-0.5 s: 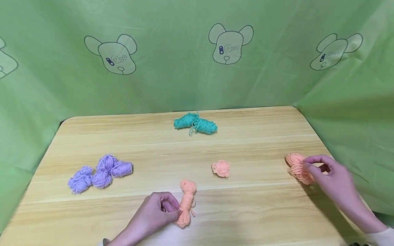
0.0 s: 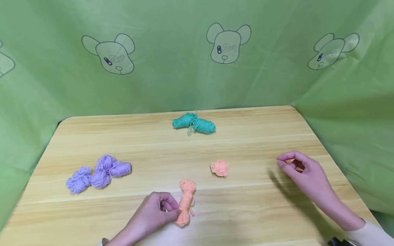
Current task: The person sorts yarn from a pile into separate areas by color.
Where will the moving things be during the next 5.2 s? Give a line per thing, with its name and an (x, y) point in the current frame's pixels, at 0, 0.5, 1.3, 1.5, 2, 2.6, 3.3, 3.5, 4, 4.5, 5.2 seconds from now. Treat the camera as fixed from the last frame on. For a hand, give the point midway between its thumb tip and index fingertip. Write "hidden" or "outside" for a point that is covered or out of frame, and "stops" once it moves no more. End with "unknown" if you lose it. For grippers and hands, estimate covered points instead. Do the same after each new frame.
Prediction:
small peach yarn bundle: (219, 168) (219, 168) (219, 168) (219, 168) (219, 169) (219, 171) (220, 172) (222, 172) (228, 167) (241, 162) (263, 159)
right hand: (287, 161) (264, 163) (235, 167) (232, 167) (227, 168) (226, 172) (229, 172) (231, 172) (237, 167) (250, 162) (271, 159)

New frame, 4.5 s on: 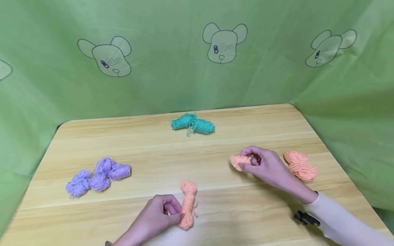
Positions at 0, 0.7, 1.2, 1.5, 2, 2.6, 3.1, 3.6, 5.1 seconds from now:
small peach yarn bundle: (241, 162) (262, 158) (274, 159) (280, 159) (289, 160) (293, 164) (296, 164) stops
long peach yarn skein: (188, 204) (188, 204) (188, 204) (188, 204) (188, 204) (188, 204) (188, 204) (191, 204) (220, 177)
left hand: (193, 214) (194, 214) (193, 214) (193, 214) (193, 214) (195, 214) (195, 211) (196, 212) (227, 186)
right hand: (249, 162) (270, 158) (282, 157) (288, 157) (298, 158) (301, 160) (307, 158) (304, 161) (306, 163)

